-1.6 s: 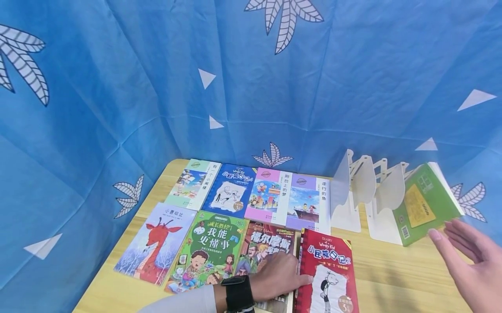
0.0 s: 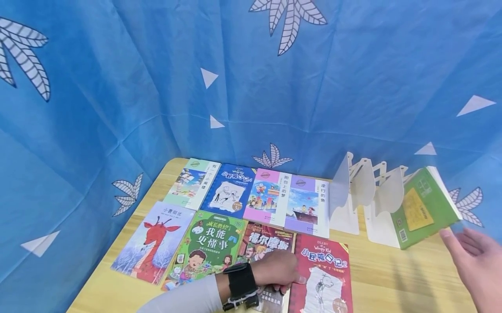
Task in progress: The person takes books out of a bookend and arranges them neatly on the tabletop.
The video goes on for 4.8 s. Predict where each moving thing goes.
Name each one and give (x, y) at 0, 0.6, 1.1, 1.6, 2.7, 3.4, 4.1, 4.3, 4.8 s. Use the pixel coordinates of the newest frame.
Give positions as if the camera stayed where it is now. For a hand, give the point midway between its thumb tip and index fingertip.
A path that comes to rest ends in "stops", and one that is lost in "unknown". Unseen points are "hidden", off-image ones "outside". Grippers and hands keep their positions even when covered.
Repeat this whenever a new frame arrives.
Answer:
green book with yellow label: (423, 208) (423, 208) (424, 207) (423, 207) (428, 224) (436, 232) (432, 238) (434, 239) (430, 245)
left hand: (292, 286) (291, 286) (287, 276) (295, 269) (301, 259) (331, 257) (377, 263) (389, 267) (403, 277)
right hand: (454, 229) (439, 224) (430, 221) (433, 220) (443, 240) (449, 242) (447, 250) (447, 250) (444, 257)

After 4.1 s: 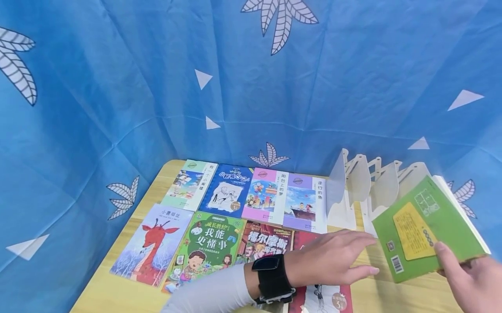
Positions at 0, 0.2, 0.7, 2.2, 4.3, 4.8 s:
green book with yellow label: (427, 230) (428, 232) (424, 237) (442, 241) (390, 276) (386, 277)
left hand: (374, 257) (386, 261) (399, 270) (391, 253) (350, 280) unknown

